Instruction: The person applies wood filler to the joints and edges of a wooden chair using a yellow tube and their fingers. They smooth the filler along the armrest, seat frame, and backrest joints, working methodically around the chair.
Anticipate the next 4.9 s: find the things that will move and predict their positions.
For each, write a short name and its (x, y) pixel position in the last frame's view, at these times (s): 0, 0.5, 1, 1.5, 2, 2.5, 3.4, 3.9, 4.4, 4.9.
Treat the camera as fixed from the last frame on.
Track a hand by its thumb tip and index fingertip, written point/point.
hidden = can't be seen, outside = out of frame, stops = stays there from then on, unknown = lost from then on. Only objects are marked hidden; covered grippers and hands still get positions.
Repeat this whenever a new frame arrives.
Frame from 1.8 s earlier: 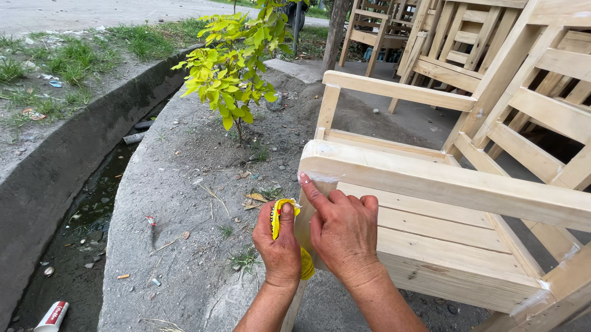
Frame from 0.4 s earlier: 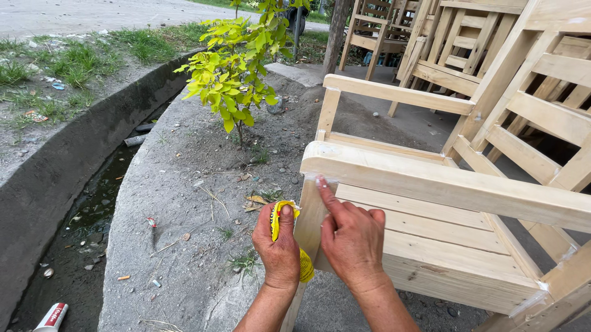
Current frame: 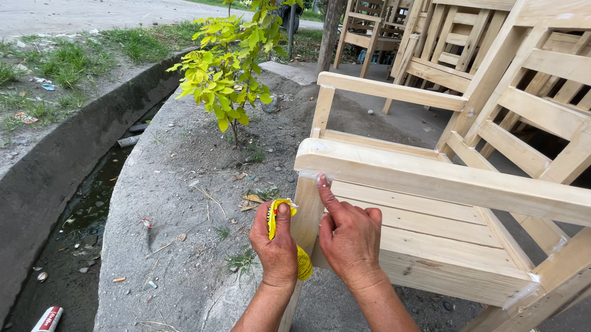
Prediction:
yellow wood filler tube: (282, 224) (281, 226) (287, 229) (290, 232) (295, 229) (293, 228) (288, 232) (300, 240) (313, 246) (351, 254)
left hand: (283, 206)/(286, 206) (283, 205)/(287, 209) (289, 210)/(294, 211) (292, 213)/(296, 215) (297, 211)/(301, 213) (298, 208)/(301, 212) (292, 212)/(295, 216) (312, 224)/(308, 227) (326, 230)/(323, 230) (367, 242)/(360, 244)
right hand: (328, 218)/(320, 178) (335, 221)/(329, 185) (336, 251)/(329, 235) (334, 255)/(321, 232) (341, 259)/(336, 234) (340, 257)/(322, 230) (320, 254)/(315, 229) (327, 257)/(320, 229) (312, 285)/(307, 257) (354, 277)/(344, 269)

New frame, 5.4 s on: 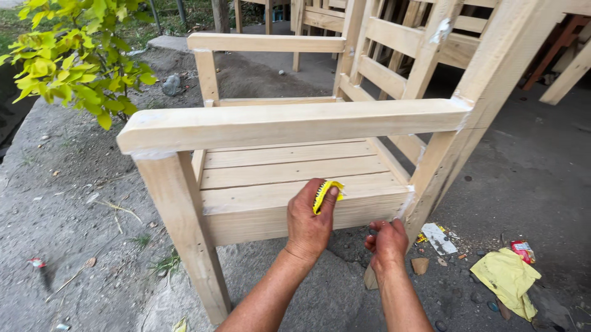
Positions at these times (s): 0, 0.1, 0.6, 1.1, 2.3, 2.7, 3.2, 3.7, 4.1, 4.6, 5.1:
yellow wood filler tube: (321, 198) (333, 200) (405, 176) (496, 133) outside (470, 33) (480, 10) outside outside outside hidden
left hand: (335, 186)/(330, 189) (345, 190)/(342, 192) (423, 163)/(415, 167) (526, 115)/(512, 124) outside (486, 14)/(474, 32) outside/(485, 10) outside outside outside unknown
right hand: (380, 216)/(382, 210) (382, 214)/(377, 211) (444, 187)/(447, 176) (550, 157)/(545, 137) (541, 58)/(527, 47) (523, 80)/(509, 66) (473, 99)/(483, 76) (484, 100)/(506, 75) (511, 106)/(528, 84) outside unknown

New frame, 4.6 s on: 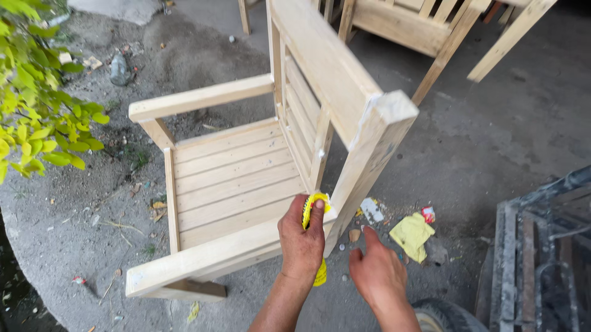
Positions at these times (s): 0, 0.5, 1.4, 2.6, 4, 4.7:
yellow wood filler tube: (310, 217) (383, 153) outside (347, 17) outside (354, 10)
left hand: (320, 201)/(319, 208) (403, 122)/(394, 141) outside (349, 3)/(339, 16) outside outside
right hand: (357, 255)/(366, 233) (478, 190)/(474, 166) outside outside outside (346, 25)/(338, 37)

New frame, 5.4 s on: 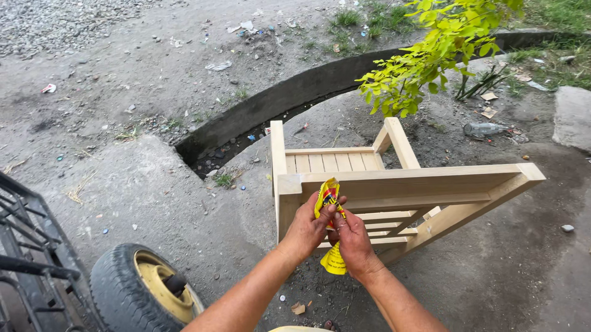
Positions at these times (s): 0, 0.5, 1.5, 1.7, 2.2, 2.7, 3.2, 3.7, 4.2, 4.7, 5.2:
yellow wood filler tube: (331, 221) (310, 236) (317, 218) (322, 213) (322, 216) (315, 219) (298, 231) (294, 242) (285, 245) (280, 248) (274, 246)
left hand: (334, 203)/(337, 194) (313, 222)/(317, 211) (312, 195)/(322, 189) (316, 195)/(325, 193) (317, 204)/(320, 203) (328, 223)/(323, 206) (307, 217)/(300, 195) (302, 212)/(305, 209) (292, 206)/(295, 211) (288, 209)/(292, 213) (284, 210)/(287, 214)
right hand: (335, 213)/(325, 222) (317, 220)/(303, 225) (310, 238)/(307, 223) (308, 237)/(311, 230) (307, 232)/(306, 214) (305, 232)/(309, 223) (304, 251)/(299, 221) (316, 211)/(307, 195) (312, 214)/(307, 203) (310, 216)/(305, 206) (308, 216)/(303, 207)

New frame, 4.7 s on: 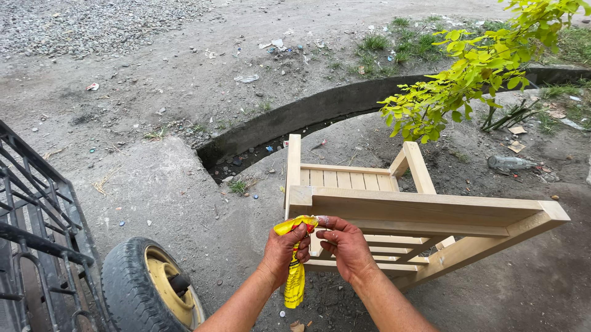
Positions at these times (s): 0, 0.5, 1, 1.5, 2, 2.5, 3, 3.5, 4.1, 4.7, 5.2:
yellow wood filler tube: (295, 258) (290, 256) (283, 259) (279, 258) (282, 252) (278, 252) (276, 251) (281, 250) (285, 252) (285, 255) (288, 257)
left hand: (306, 224)/(309, 228) (303, 224)/(304, 228) (297, 231)/(299, 237) (292, 231)/(295, 236) (296, 224)/(299, 228) (292, 223)/(295, 228) (290, 221)/(294, 226) (297, 221)/(300, 226) (308, 224)/(304, 225) (302, 222)/(302, 227) (305, 227)/(305, 231)
right hand: (324, 232)/(320, 222) (322, 232)/(318, 223) (325, 232)/(323, 222) (318, 228)/(310, 223) (318, 223)/(315, 225) (316, 222)/(315, 225) (317, 222)/(316, 225) (319, 215)/(319, 217) (328, 204)/(314, 196) (333, 229)/(317, 221) (334, 231)/(320, 226)

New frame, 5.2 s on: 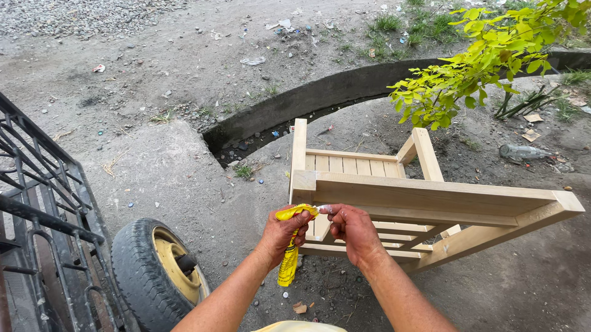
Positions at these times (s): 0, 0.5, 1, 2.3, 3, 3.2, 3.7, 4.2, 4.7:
yellow wood filler tube: (292, 242) (286, 243) (280, 240) (281, 243) (283, 241) (283, 239) (282, 240) (273, 238) (270, 238)
left hand: (309, 213)/(310, 217) (301, 213)/(303, 217) (296, 210)/(298, 215) (297, 213)/(299, 219) (300, 211)/(301, 218) (301, 210)/(302, 217) (299, 210)/(301, 217) (286, 207)/(289, 213) (283, 206)/(287, 213)
right hand: (338, 218)/(325, 212) (326, 211)/(316, 194) (322, 195)/(316, 193) (320, 218)/(315, 217) (324, 199)/(314, 192) (326, 192)/(316, 189) (326, 191)/(316, 175) (313, 202)/(303, 172) (323, 205)/(306, 174)

